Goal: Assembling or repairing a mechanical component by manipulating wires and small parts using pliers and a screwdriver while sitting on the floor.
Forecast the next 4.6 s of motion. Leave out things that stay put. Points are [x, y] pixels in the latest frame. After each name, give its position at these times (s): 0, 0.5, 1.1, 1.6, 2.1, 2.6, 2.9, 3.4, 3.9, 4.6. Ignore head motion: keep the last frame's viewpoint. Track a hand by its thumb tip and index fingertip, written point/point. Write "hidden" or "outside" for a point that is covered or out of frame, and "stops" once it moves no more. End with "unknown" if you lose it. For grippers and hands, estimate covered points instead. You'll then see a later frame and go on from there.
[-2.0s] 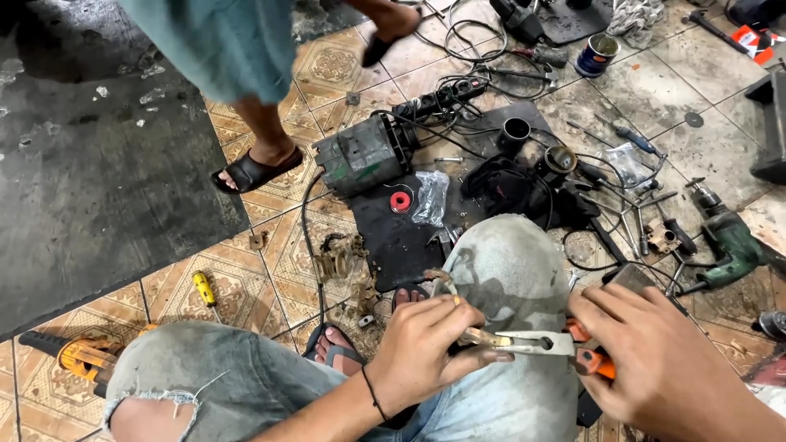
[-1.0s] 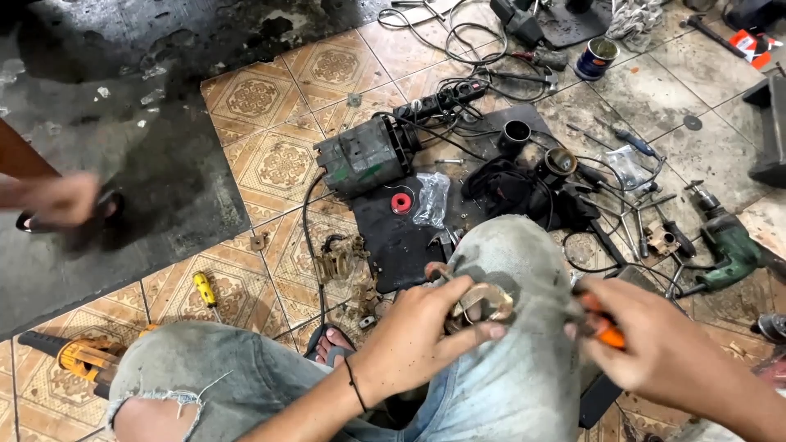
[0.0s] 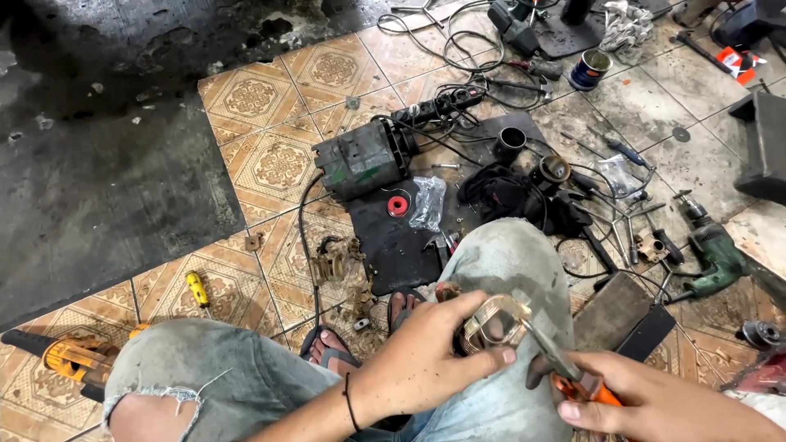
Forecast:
orange-handled long-nose pliers: [574, 378] [573, 396] [572, 398] [587, 390] [584, 385] [568, 386] [565, 391] [574, 372] [545, 372] [540, 397]
bare copper coil: [495, 324] [501, 343] [487, 327] [469, 302] [474, 310] [480, 316] [482, 318] [484, 311] [471, 295] [466, 296]
left hand: [503, 358]/[500, 326] [505, 377]/[501, 348] [500, 381]/[496, 326] [440, 315]/[523, 307] [449, 308]/[504, 300] [447, 326]/[462, 335] [452, 323]/[466, 339] [470, 318]/[501, 342] [462, 296]/[508, 313] [460, 320]/[505, 306]
right hand: [570, 409]/[559, 383] [589, 421]/[551, 413] [579, 414]/[537, 419] [605, 411]/[531, 417] [606, 408]/[546, 378] [560, 377]/[525, 359] [550, 363]/[529, 350] [581, 402]/[535, 360] [552, 406]/[515, 368] [551, 418]/[504, 387]

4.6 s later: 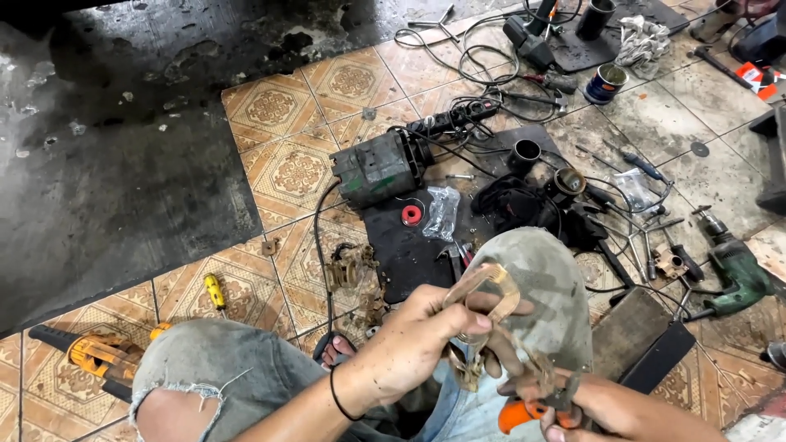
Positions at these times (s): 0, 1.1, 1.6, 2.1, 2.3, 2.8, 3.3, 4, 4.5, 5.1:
orange-handled long-nose pliers: [553, 408] [573, 415] [559, 410] [548, 397] [543, 390] [633, 329] [561, 361] [534, 296] [524, 291] [513, 260]
bare copper coil: [481, 301] [505, 361] [501, 371] [498, 369] [498, 360] [474, 348] [464, 315] [458, 305] [454, 298] [440, 274]
left hand: [476, 324]/[520, 312] [529, 377]/[539, 323] [502, 365]/[546, 330] [522, 388]/[539, 333] [510, 408]/[534, 333] [497, 394]/[506, 333] [484, 349]/[492, 283] [486, 340]/[463, 298] [484, 326]/[455, 301] [470, 301]/[445, 264]
right hand: [564, 429]/[516, 396] [619, 438]/[581, 426] [606, 431]/[572, 415] [566, 413]/[542, 392] [558, 411]/[535, 379] [608, 343]/[588, 334] [561, 382]/[539, 351] [571, 314]/[551, 263] [567, 303]/[544, 262] [538, 275]/[528, 253]

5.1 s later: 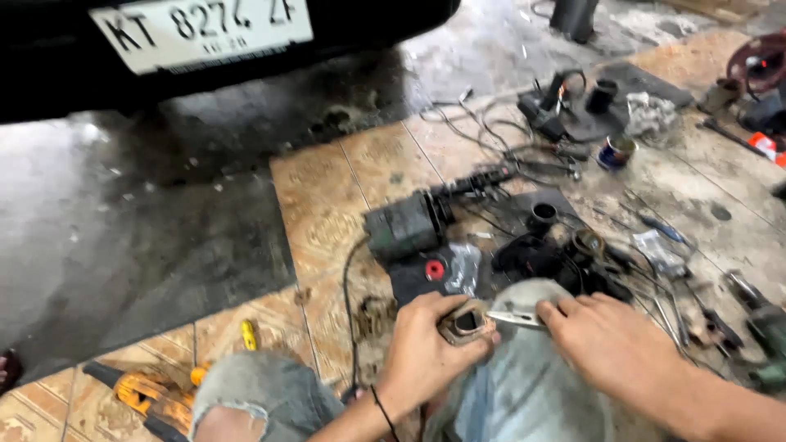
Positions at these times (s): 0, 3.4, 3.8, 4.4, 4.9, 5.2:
orange-handled long-nose pliers: [536, 319] hidden hidden hidden [439, 263] [446, 236]
bare copper coil: [467, 323] [453, 331] [453, 331] [453, 331] hidden hidden
tape-wrapped field coil assembly: [373, 318] [399, 318] [379, 321] [373, 225] [386, 220] [381, 217]
left hand: [491, 342]/[471, 311] [404, 325]/[401, 307] [383, 308]/[382, 309] [378, 211]/[374, 217] [366, 189]/[379, 197] [363, 178]/[371, 193]

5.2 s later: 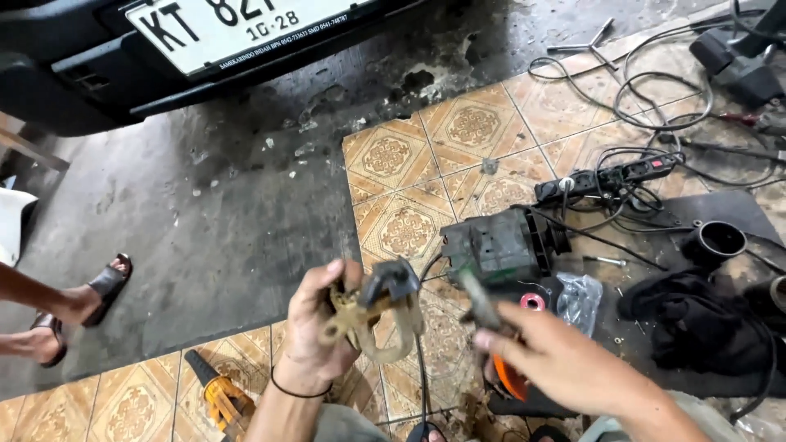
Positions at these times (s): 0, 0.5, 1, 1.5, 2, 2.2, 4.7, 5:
orange-handled long-nose pliers: [491, 325] [498, 329] [531, 352] [555, 349] [542, 394] [549, 374] [459, 349] [476, 353]
tape-wrapped field coil assembly: [375, 313] [411, 363] [433, 389] [476, 378] [461, 382] [460, 376] hidden [410, 336]
left hand: [335, 265]/[347, 290] [378, 299]/[385, 333] [418, 324]/[407, 358] [474, 421]/[426, 423] [468, 416]/[422, 421] [468, 410]/[426, 414] unknown
right hand: [484, 338]/[483, 347] [470, 363]/[450, 305] [500, 390]/[488, 353] [533, 380]/[523, 354] [556, 432]/[515, 389] [542, 408]/[524, 373] [478, 384]/[475, 369] [497, 391]/[491, 382]

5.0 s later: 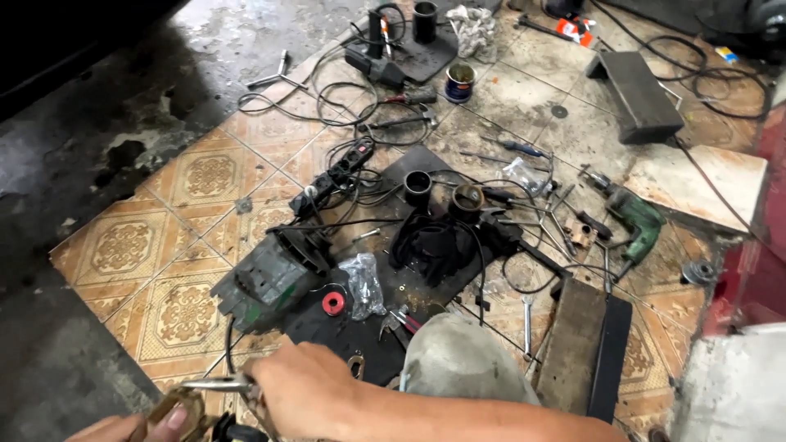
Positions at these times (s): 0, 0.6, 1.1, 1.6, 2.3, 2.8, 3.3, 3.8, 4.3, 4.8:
orange-handled long-nose pliers: [236, 384] [277, 348] [288, 330] [279, 340] [275, 335] [272, 340] [280, 364] [299, 344] [285, 404] [310, 414]
tape-wrapped field coil assembly: [182, 417] [198, 391] [202, 399] [195, 405] [197, 407] [197, 409] [183, 423] outside outside outside
left hand: [128, 408]/[118, 438] [192, 435]/outside [178, 412]/outside [183, 406]/outside [191, 395]/[181, 429] [195, 402]/[187, 432] [136, 396]/outside [42, 419]/outside [120, 415]/outside [163, 379]/outside
right hand: [269, 400]/[264, 398] [262, 371]/[270, 366] [275, 349]/[278, 354] [288, 369]/[255, 342] [304, 357]/[262, 323] [299, 364]/[269, 339] [261, 393]/[256, 402] [289, 370]/[259, 350] [305, 419]/[239, 408] [330, 412]/[275, 418]

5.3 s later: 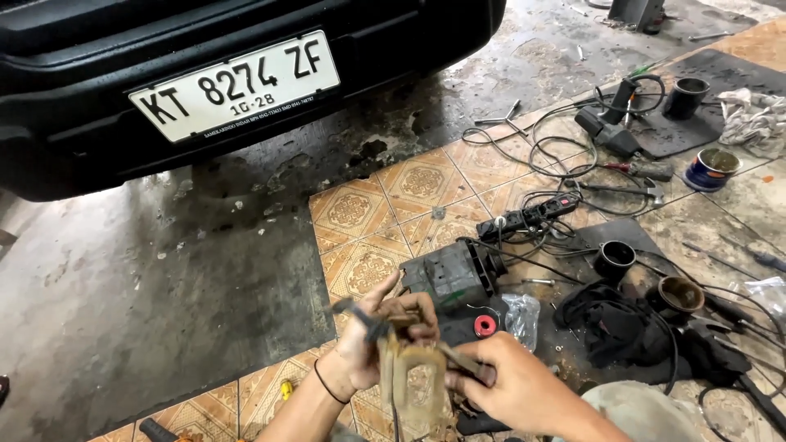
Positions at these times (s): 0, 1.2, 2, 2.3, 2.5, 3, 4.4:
orange-handled long-nose pliers: [473, 367] [492, 324] [478, 315] [478, 312] [477, 318] [469, 323] [477, 347]
tape-wrapped field coil assembly: [408, 366] [449, 340] [445, 352] [435, 352] [426, 356] [417, 347] [427, 357]
left hand: [389, 271]/[422, 317] [434, 321]/[436, 288] [429, 313]/[423, 322] [429, 312]/[430, 333] [429, 315]/[432, 342] [422, 327]/[425, 345] [421, 316]/[436, 306]
right hand: [456, 380]/[459, 390] [475, 334]/[491, 347] [504, 346]/[467, 292] [509, 338]/[464, 295] [501, 339]/[458, 295] [483, 338]/[455, 303] [464, 371]/[462, 341]

